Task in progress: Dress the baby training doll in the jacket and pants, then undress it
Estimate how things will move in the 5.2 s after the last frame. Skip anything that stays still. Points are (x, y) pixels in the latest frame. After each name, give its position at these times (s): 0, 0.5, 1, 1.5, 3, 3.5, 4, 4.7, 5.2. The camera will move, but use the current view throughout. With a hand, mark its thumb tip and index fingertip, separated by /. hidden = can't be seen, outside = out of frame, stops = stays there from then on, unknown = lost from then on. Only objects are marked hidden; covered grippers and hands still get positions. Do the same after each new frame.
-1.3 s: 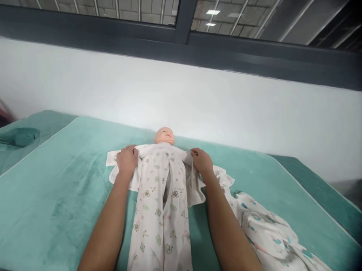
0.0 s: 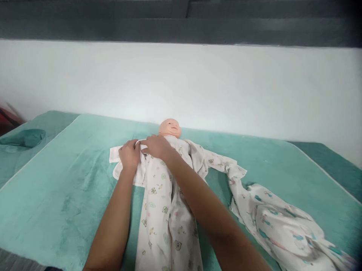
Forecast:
baby training doll: (167, 152) (178, 155) (173, 154) (169, 154) (157, 150) (159, 152) (162, 152) stops
white baby jacket with pale green print: (195, 158) (207, 164) (203, 164) (211, 190) (211, 179) (212, 179) (219, 190) stops
left hand: (138, 142)/(139, 141) (136, 144)/(137, 142) (136, 152)/(141, 141) (134, 152)/(135, 143) (179, 141)/(185, 139) (186, 150)/(189, 145) (153, 149)/(151, 145) (161, 154)/(154, 158) (153, 152)/(148, 164)
right hand: (143, 150)/(141, 146) (160, 141)/(156, 141) (148, 148)/(145, 145) (200, 160)/(192, 148) (216, 155)/(213, 149) (223, 156)/(224, 147) (179, 158)/(174, 149) (169, 160)/(176, 158) (175, 159)/(188, 169)

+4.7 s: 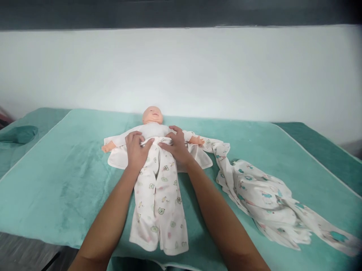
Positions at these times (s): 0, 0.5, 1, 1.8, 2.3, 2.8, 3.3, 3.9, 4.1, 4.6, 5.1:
white baby pants with pale green print: (158, 188) (158, 190) (157, 196) (155, 186) (154, 193) (154, 194) (153, 203) (153, 226) (149, 258) outside hidden
left hand: (151, 139)/(144, 143) (142, 138)/(139, 149) (142, 155)/(138, 157) (135, 159)/(131, 163) (142, 180)/(139, 166) (138, 180)/(135, 178) (148, 232)/(143, 183) (147, 238)/(147, 201) (136, 266)/(145, 219) unknown
right hand: (159, 144)/(166, 142) (164, 142)/(176, 150) unknown

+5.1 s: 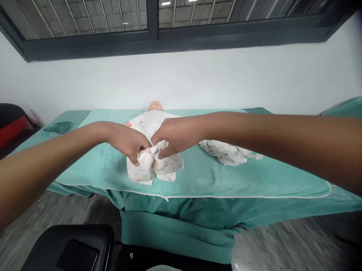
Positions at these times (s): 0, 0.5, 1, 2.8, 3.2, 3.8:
baby training doll: (154, 122) (154, 122) (154, 122) (137, 116) (121, 119) (121, 120)
white baby jacket with pale green print: (176, 130) (176, 130) (176, 130) (176, 130) (176, 130) (159, 132)
white baby pants with pale green print: (153, 163) (151, 152) (159, 167) (139, 162) (139, 162) (140, 156)
left hand: (140, 130)/(135, 130) (147, 135)/(142, 125) (135, 139)/(127, 135) (132, 115)/(135, 121) (117, 122)/(115, 124) (141, 137)/(144, 138)
right hand: (152, 140)/(159, 136) (157, 135)/(156, 127) (170, 126)/(184, 120) (139, 102)/(141, 104) (132, 109)/(134, 107) (161, 128)/(162, 129)

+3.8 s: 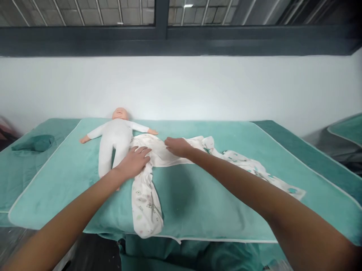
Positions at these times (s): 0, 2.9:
white baby jacket with pale green print: (165, 153) outside
white baby pants with pale green print: (145, 197) outside
right hand: (168, 148)/(167, 147) (195, 196)/(195, 194)

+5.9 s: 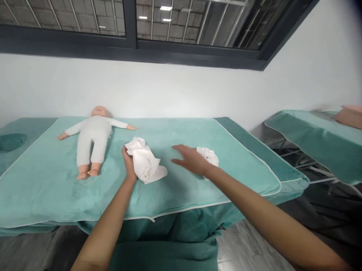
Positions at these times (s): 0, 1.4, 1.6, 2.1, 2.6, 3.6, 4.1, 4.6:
white baby jacket with teal print: hidden (150, 152) (151, 164) (152, 164) (152, 154) (156, 150) stops
right hand: (175, 158)/(174, 148) (193, 137)/(183, 131) (188, 137)/(180, 130) (160, 154)/(156, 152) (161, 144)/(156, 136) (181, 144)/(181, 143) (184, 139)/(185, 143) (193, 132)/(195, 132)

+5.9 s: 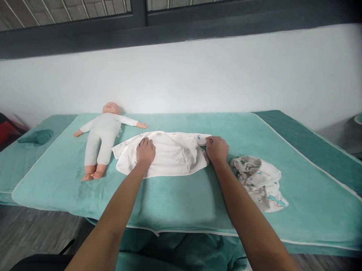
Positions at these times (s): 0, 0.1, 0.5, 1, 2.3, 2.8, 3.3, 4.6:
baby training doll: (105, 129) (105, 129) (105, 129) (105, 129) (105, 129) (105, 129) (107, 131) (167, 152)
white baby jacket with teal print: (165, 154) (165, 154) (164, 154) (161, 153) (158, 162) (143, 157) stops
left hand: (152, 144)/(153, 141) (152, 144)/(153, 141) (151, 144)/(150, 137) (154, 152)/(156, 146) (132, 180)/(137, 181) (100, 143)/(96, 137) (98, 133)/(102, 133) (158, 157)/(152, 147)
right hand: (210, 139)/(206, 138) (206, 135)/(202, 132) (154, 143)/(150, 142) (163, 145)/(169, 137) (186, 176)/(185, 176) (126, 125)/(129, 123) (110, 113)/(117, 118) (138, 144)/(139, 140)

